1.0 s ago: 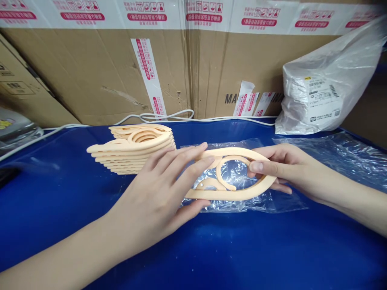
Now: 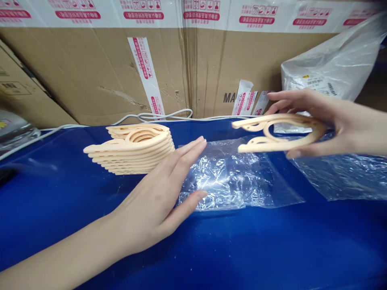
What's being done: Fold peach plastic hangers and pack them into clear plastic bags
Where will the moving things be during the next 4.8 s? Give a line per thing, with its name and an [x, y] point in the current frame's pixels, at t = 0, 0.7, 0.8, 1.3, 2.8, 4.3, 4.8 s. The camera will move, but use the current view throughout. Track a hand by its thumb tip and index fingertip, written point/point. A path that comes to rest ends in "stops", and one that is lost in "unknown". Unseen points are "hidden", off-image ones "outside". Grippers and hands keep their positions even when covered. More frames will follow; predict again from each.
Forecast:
peach folding plastic hanger: [281, 133] [230, 159] [230, 159] [209, 158] [202, 158] [204, 155] [204, 155]
clear plastic bag: [236, 176] [231, 177] [231, 177] [229, 176] [227, 175] [229, 177] [230, 177]
left hand: [203, 192]/[209, 145] [206, 207]/[217, 174] [207, 214]/[222, 186] [202, 215]/[228, 200] [194, 218]/[227, 203] unknown
right hand: [283, 155]/[265, 102] [244, 174]/[230, 136] [249, 171]/[233, 139] [233, 163]/[227, 139] [227, 161]/[220, 145] [241, 152]/[235, 132] [250, 144]/[245, 129]

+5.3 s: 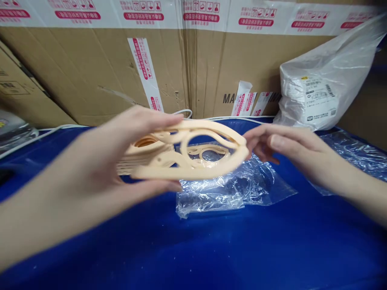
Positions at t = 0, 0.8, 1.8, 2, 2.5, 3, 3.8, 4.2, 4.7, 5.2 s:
peach folding plastic hanger: [190, 151] [215, 174] [258, 163] [237, 175] [225, 180] [226, 186] [220, 185] [217, 185] [220, 185] [207, 189]
clear plastic bag: [229, 184] [229, 184] [226, 174] [224, 173] [228, 173] [227, 177] stops
left hand: [187, 186]/[189, 125] [199, 197]/[204, 146] [199, 194]/[208, 180] [200, 195]/[210, 173] [206, 202]/[210, 168] [203, 203]/[208, 170] [198, 212]/[204, 169] [196, 207]/[205, 168] [199, 212]/[202, 168] [198, 208]/[203, 168]
right hand: [256, 142]/[244, 150] [242, 171]/[246, 173] [266, 179]/[242, 148] [249, 192]/[228, 151] [248, 190]/[223, 143] [256, 191]/[225, 150] [245, 196]/[217, 144] [245, 194]/[217, 149] [239, 200]/[216, 150] [236, 199]/[214, 159]

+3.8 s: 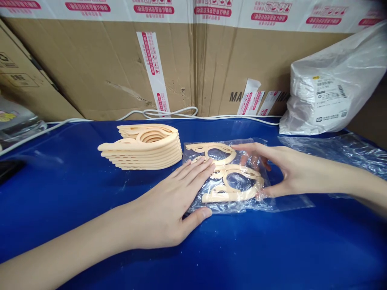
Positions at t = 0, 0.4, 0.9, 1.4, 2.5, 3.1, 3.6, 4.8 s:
peach folding plastic hanger: [233, 183] [231, 183] [234, 183] [222, 187] [217, 184] stops
peach folding plastic hanger: [141, 138] [141, 138] [141, 138] [141, 138] [141, 138] [141, 138] [141, 138] [174, 145]
left hand: [211, 209]/[215, 167] [209, 204]/[217, 166] [212, 209]/[214, 166] [212, 205]/[215, 167] [213, 199]/[216, 167] [212, 201]/[215, 166] [216, 205]/[217, 163] [191, 169]/[190, 114]
right hand: [256, 195]/[229, 143] [257, 193]/[229, 148] [251, 199]/[228, 149] [249, 197]/[226, 158] [246, 188]/[229, 152] [247, 181]/[229, 150] [248, 175]/[232, 144] [280, 143]/[266, 136]

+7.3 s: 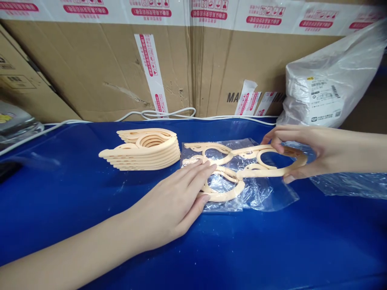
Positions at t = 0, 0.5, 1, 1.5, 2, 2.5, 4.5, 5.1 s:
peach folding plastic hanger: hidden hidden [232, 155] [218, 155] [209, 153] stops
peach folding plastic hanger: [140, 142] [140, 142] [140, 142] [140, 142] [140, 142] [140, 142] [140, 142] [147, 138]
left hand: [207, 195]/[217, 169] [209, 195]/[219, 172] [209, 197]/[221, 175] [197, 198]/[233, 191] [198, 198]/[231, 190] [179, 163]/[188, 158] [177, 150]/[174, 120] [130, 132]/[138, 115]

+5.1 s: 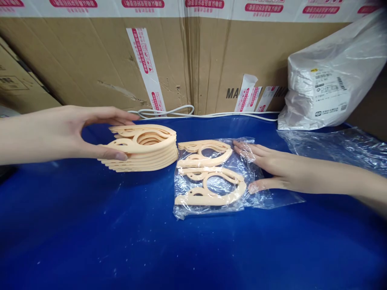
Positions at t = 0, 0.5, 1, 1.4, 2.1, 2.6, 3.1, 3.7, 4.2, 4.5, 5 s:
peach folding plastic hanger: [139, 139] [217, 171] [218, 171] [217, 178] [288, 126] [272, 170] [264, 168] [234, 179] [225, 185] [210, 186] [208, 186]
clear plastic bag: [230, 176] [230, 172] [230, 172] [230, 172] [230, 172] [228, 174] [225, 175] [221, 175] stops
left hand: [118, 133]/[130, 115] [205, 189]/[206, 143] [210, 200]/[210, 142] [210, 202]/[211, 150] [206, 201]/[208, 147] [207, 207]/[209, 157] [204, 209]/[209, 161] [195, 192]/[184, 178] [184, 201]/[155, 216] [185, 204]/[157, 214] [182, 206]/[159, 213]
right hand: [250, 190]/[231, 146] [258, 157]/[258, 171] [250, 170]/[251, 179] [247, 215]/[236, 140] [286, 141]/[280, 104] [290, 185]/[259, 152] [281, 180]/[253, 149] [263, 186]/[246, 159] [259, 187]/[245, 165] [249, 190]/[237, 166] [242, 192]/[234, 166]

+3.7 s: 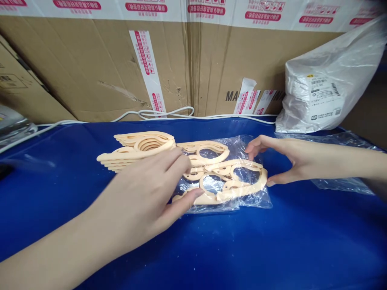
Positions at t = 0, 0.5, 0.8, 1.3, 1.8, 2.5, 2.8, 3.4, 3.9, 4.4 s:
peach folding plastic hanger: [236, 179] [228, 185] [213, 186] [212, 186] [210, 187] [211, 189] [211, 189] [210, 185] stops
clear plastic bag: [225, 175] [224, 177] [224, 175] [224, 176] [223, 177] [225, 177] [224, 177] [222, 177] [225, 176] [234, 177]
left hand: [201, 190]/[188, 177] [189, 200]/[160, 214] [190, 203]/[162, 212] [186, 205]/[164, 212] [175, 202]/[157, 220] [168, 196]/[164, 207] [171, 198]/[165, 205] [168, 195]/[160, 211] [167, 205]/[156, 219] [189, 201]/[179, 214]
right hand: [264, 185]/[247, 160] [261, 187]/[247, 166] [251, 189]/[239, 166] [245, 192]/[236, 166] [241, 191]/[238, 165] [240, 196]/[238, 167] [241, 196]/[237, 167] [239, 198]/[232, 167] [253, 190]/[236, 158] [285, 190]/[241, 162]

